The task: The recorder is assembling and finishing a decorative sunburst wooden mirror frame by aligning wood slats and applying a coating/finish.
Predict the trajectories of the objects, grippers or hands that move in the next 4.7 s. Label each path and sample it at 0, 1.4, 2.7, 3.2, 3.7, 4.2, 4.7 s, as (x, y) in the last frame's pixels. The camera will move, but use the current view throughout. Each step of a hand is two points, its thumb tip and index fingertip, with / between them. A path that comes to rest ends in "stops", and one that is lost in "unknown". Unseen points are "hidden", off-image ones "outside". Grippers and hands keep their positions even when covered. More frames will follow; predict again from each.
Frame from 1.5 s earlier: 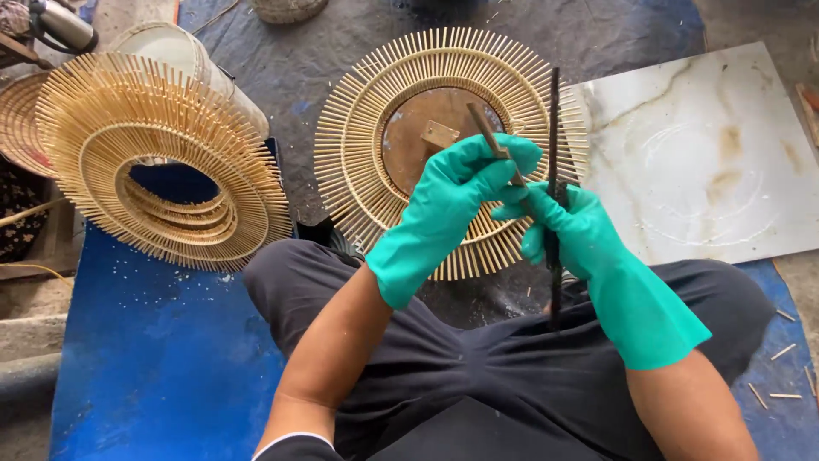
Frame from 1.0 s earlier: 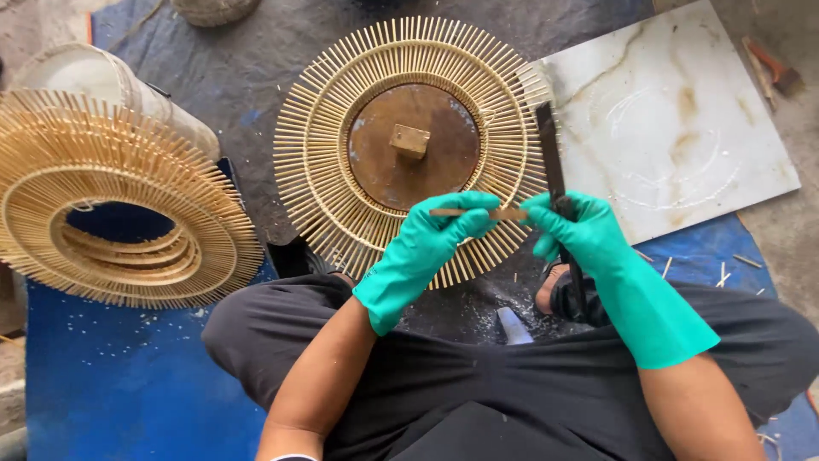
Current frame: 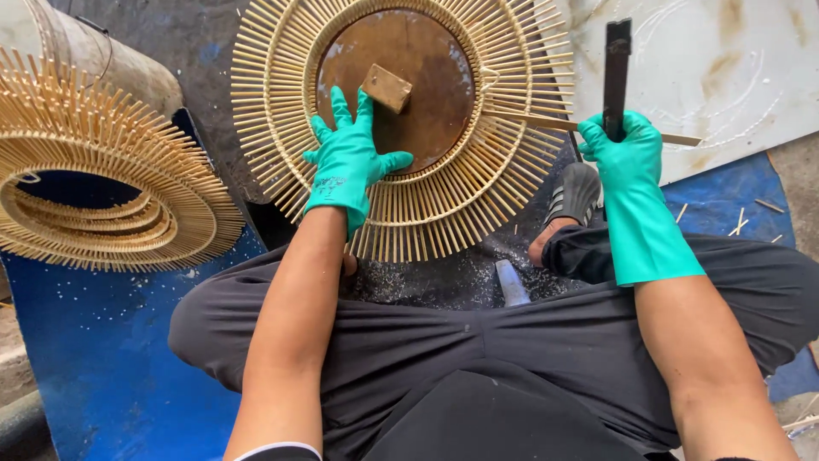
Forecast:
thin flat bamboo stick: (594, 127) (588, 113) (584, 113) (621, 73) (607, 114) (590, 117) (607, 103)
long dark metal blade: (614, 122) (614, 98) (609, 102) (668, 107) (629, 102) (609, 101) (632, 92)
left hand: (410, 165)/(361, 88) (410, 152)/(367, 74) (398, 140)/(361, 61) (399, 135)/(359, 56) (405, 145)/(355, 76) stops
right hand: (585, 123)/(595, 124) (586, 109)/(595, 113) (580, 111)/(589, 113) (631, 86)/(635, 94) (599, 107)/(608, 111) (583, 112)/(592, 114) (601, 96)/(611, 100)

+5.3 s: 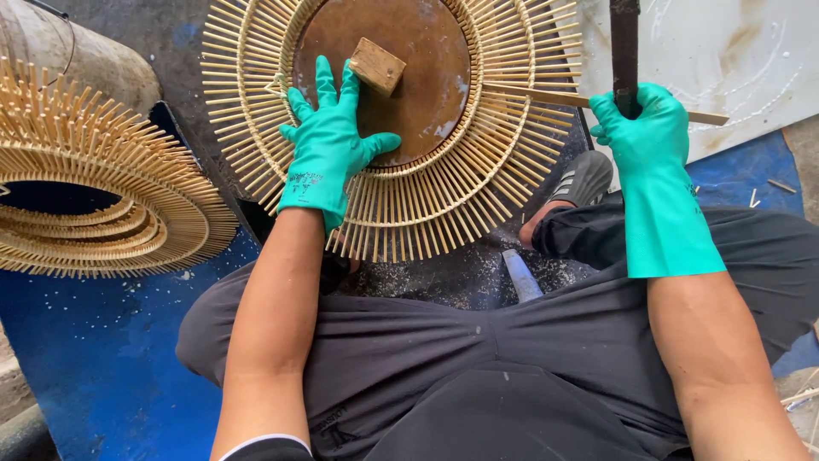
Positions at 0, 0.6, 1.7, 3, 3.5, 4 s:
thin flat bamboo stick: (604, 104) (668, 56) (486, 192) (619, 143) (582, 145) (592, 148)
long dark metal blade: (626, 90) (674, 103) (601, 199) (711, 159) (641, 122) (658, 161)
left hand: (398, 151)/(348, 63) (399, 145)/(345, 73) (402, 148)/(358, 67) (389, 158)/(362, 82) (399, 163)/(349, 81) (401, 160)/(353, 83)
right hand: (596, 97)/(608, 100) (701, 64)/(698, 39) (533, 182)/(523, 176) (640, 140)/(645, 134) (576, 140)/(584, 148) (597, 142)/(601, 143)

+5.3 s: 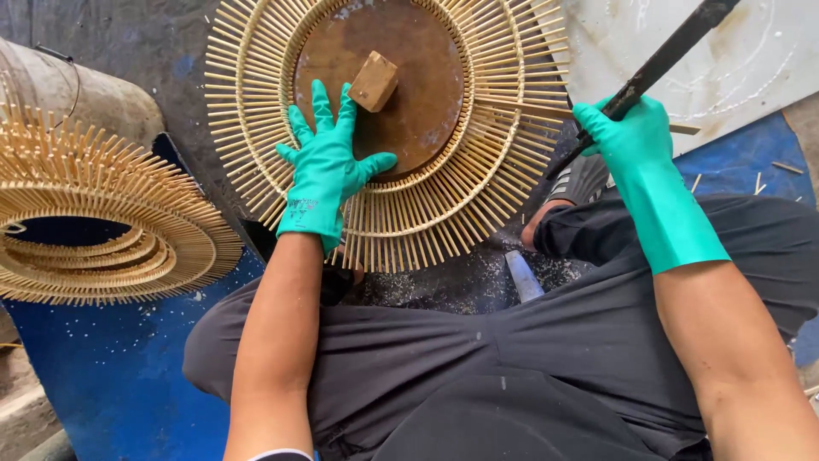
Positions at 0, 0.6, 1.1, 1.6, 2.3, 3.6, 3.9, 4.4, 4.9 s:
sunburst bamboo frame with wooden center disc: (380, 92) (380, 91) (383, 92) (378, 95) (378, 94) (372, 107) (379, 109) (369, 112) (382, 114)
thin flat bamboo stick: (586, 115) (603, 113) (538, 152) (607, 115) (592, 118) (604, 106) (585, 114) (609, 119) (545, 170)
long dark metal blade: (642, 85) (693, 119) (643, 145) (663, 93) (633, 90) (645, 89) (631, 90) (661, 125) (650, 176)
left hand: (395, 165)/(345, 84) (393, 169)/(353, 89) (401, 159)/(351, 82) (396, 162)/(349, 89) (385, 168)/(343, 91) (390, 166)/(343, 94) (396, 170)/(347, 85) (389, 170)/(343, 90) (394, 150)/(340, 63)
right hand: (579, 107)/(589, 114) (620, 103)/(625, 106) (548, 141)/(554, 142) (606, 101)/(614, 111) (582, 108)/(598, 115) (597, 93)/(610, 99) (582, 103)/(594, 108) (611, 104)/(619, 106) (548, 143)/(556, 149)

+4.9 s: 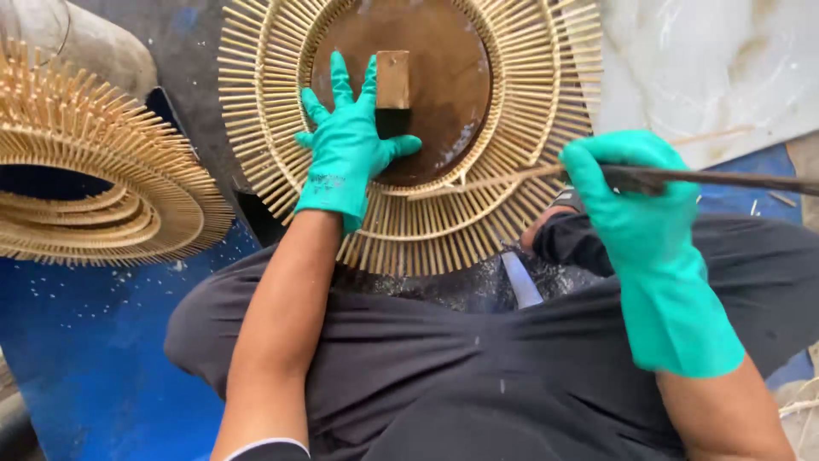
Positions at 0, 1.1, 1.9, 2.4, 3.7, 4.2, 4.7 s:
sunburst bamboo frame with wooden center disc: (402, 95) (388, 86) (393, 78) (391, 78) (397, 80) (397, 77) (388, 69)
thin flat bamboo stick: (573, 165) (603, 113) (543, 224) (543, 234) (648, 214) (662, 251) (610, 107)
long dark metal blade: (685, 179) (647, 95) (591, 245) (588, 251) (597, 222) (623, 231) (648, 86)
left hand: (410, 134)/(363, 36) (404, 148)/(355, 60) (405, 141)/(364, 49) (402, 137)/(359, 48) (390, 155)/(368, 63) (402, 141)/(357, 56) (397, 146)/(355, 61)
right hand: (580, 137)/(587, 144) (597, 105)/(612, 110) (583, 206)/(575, 184) (597, 200)/(582, 183) (598, 186)/(553, 186) (613, 192)/(569, 199) (613, 107)/(626, 106)

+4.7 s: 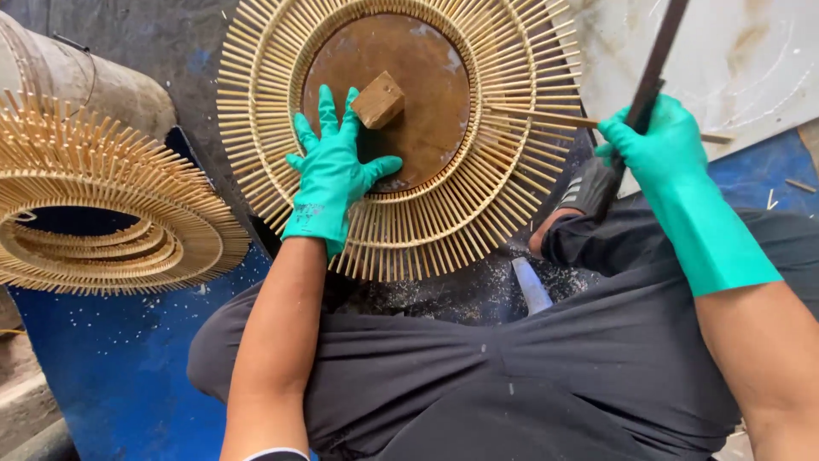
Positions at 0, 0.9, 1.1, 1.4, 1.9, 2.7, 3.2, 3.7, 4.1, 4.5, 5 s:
thin flat bamboo stick: (607, 124) (567, 170) (562, 181) (550, 185) (545, 191) (602, 122) (622, 120) (595, 117) (531, 239) (527, 250) (643, 126)
long dark metal blade: (642, 102) (642, 183) (656, 173) (636, 195) (648, 208) (635, 94) (667, 96) (634, 99) (564, 280) (565, 276) (676, 118)
left hand: (399, 174)/(355, 98) (405, 177)/(349, 101) (402, 168)/(351, 88) (402, 172)/(349, 89) (399, 166)/(346, 80) (399, 175)/(351, 99) (388, 173)/(361, 107) (404, 177)/(354, 102) (416, 161)/(346, 108) (405, 169)/(348, 103) (393, 170)/(359, 100)
right hand: (609, 125)/(623, 123) (608, 148)/(606, 140) (584, 164)/(587, 168) (591, 168)/(582, 162) (551, 172)/(546, 161) (588, 116)/(603, 119) (612, 113)/(624, 117) (590, 114)/(604, 118) (561, 238)/(558, 208) (556, 242)/(547, 220) (633, 129)/(730, 61)

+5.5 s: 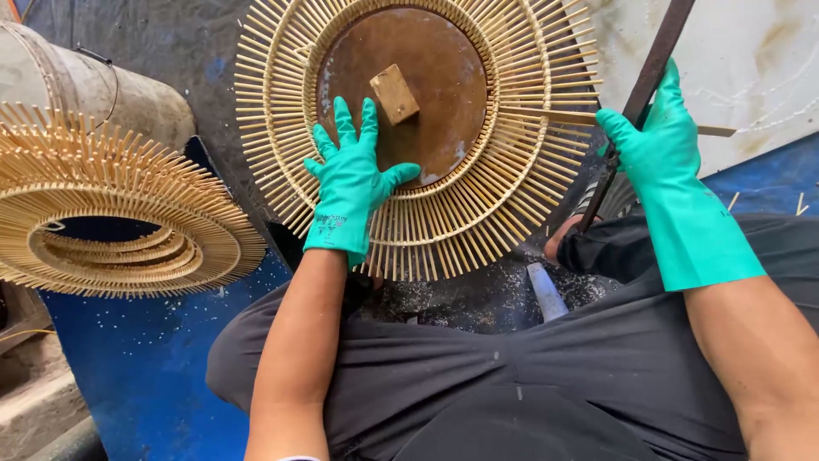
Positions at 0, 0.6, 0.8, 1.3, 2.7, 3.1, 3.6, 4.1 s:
thin flat bamboo stick: (617, 120) (619, 114) (639, 115) (583, 181) (670, 109) (620, 128) (648, 124) (618, 119)
long dark metal blade: (637, 108) (631, 110) (649, 107) (640, 201) (722, 105) (640, 111) (688, 96) (642, 104)
left hand: (419, 177)/(368, 101) (418, 172)/(367, 102) (419, 168)/(371, 95) (420, 167)/(371, 97) (414, 159)/(368, 95) (416, 167)/(370, 93) (410, 168)/(372, 93) (420, 173)/(374, 98)
right hand: (606, 119)/(666, 59) (601, 109)/(626, 98) (621, 112)/(645, 101) (615, 180)/(605, 149) (662, 98)/(670, 97) (598, 122)/(613, 130) (620, 122)/(634, 129) (601, 114)/(616, 119)

